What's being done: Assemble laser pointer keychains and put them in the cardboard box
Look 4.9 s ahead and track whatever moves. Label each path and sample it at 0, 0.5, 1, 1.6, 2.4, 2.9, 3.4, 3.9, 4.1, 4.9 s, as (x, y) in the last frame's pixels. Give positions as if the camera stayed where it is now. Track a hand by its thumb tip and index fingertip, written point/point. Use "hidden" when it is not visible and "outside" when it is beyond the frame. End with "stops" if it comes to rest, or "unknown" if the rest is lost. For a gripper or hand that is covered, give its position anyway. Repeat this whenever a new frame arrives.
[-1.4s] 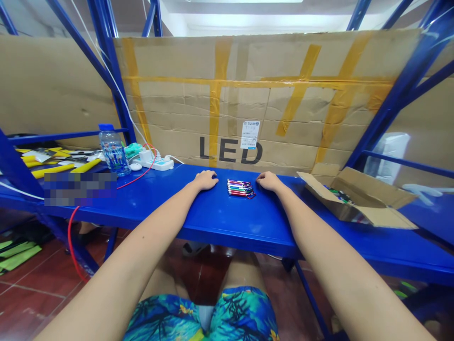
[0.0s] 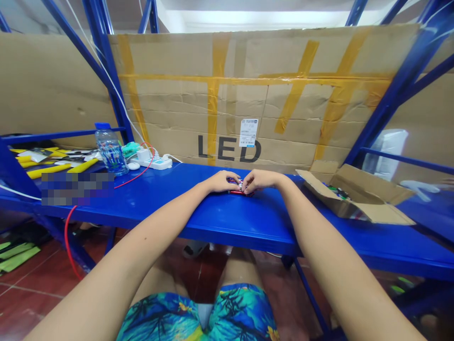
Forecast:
bunch of colored laser pointers: (233, 182) (232, 180) (227, 176) (214, 175) (214, 175) (214, 175) (214, 175) (214, 175) (214, 175) hidden
red laser pointer keychain: (236, 192) (235, 192) (240, 188) (240, 179) (240, 179) (239, 180) (239, 181) (241, 185) (242, 184) (245, 183)
left hand: (240, 188)/(241, 185) (238, 188)/(237, 185) (229, 180)/(224, 179) (240, 182)/(239, 180) (239, 182)/(239, 179) (237, 180)/(235, 186) (235, 176)/(234, 186) (233, 186)/(234, 189) (233, 185)/(233, 191) (227, 182)/(229, 185)
right hand: (247, 193)/(244, 193) (244, 197)/(242, 192) (248, 192)/(247, 191) (239, 179)/(245, 182) (242, 184)/(242, 183) (240, 184)/(243, 181) (241, 183)/(245, 180) (244, 187)/(247, 183) (245, 187)/(246, 184) (248, 185)/(243, 183)

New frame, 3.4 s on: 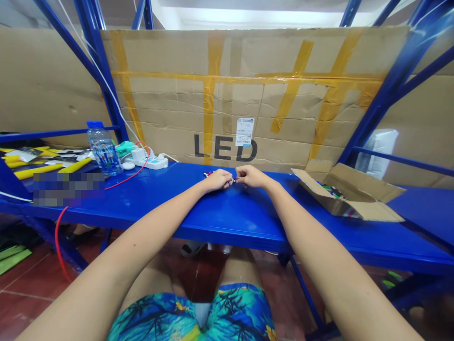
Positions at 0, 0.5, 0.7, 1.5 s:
left hand: (231, 176)/(231, 185) (229, 185)/(230, 189) (229, 185)/(230, 190) (224, 181)/(226, 184)

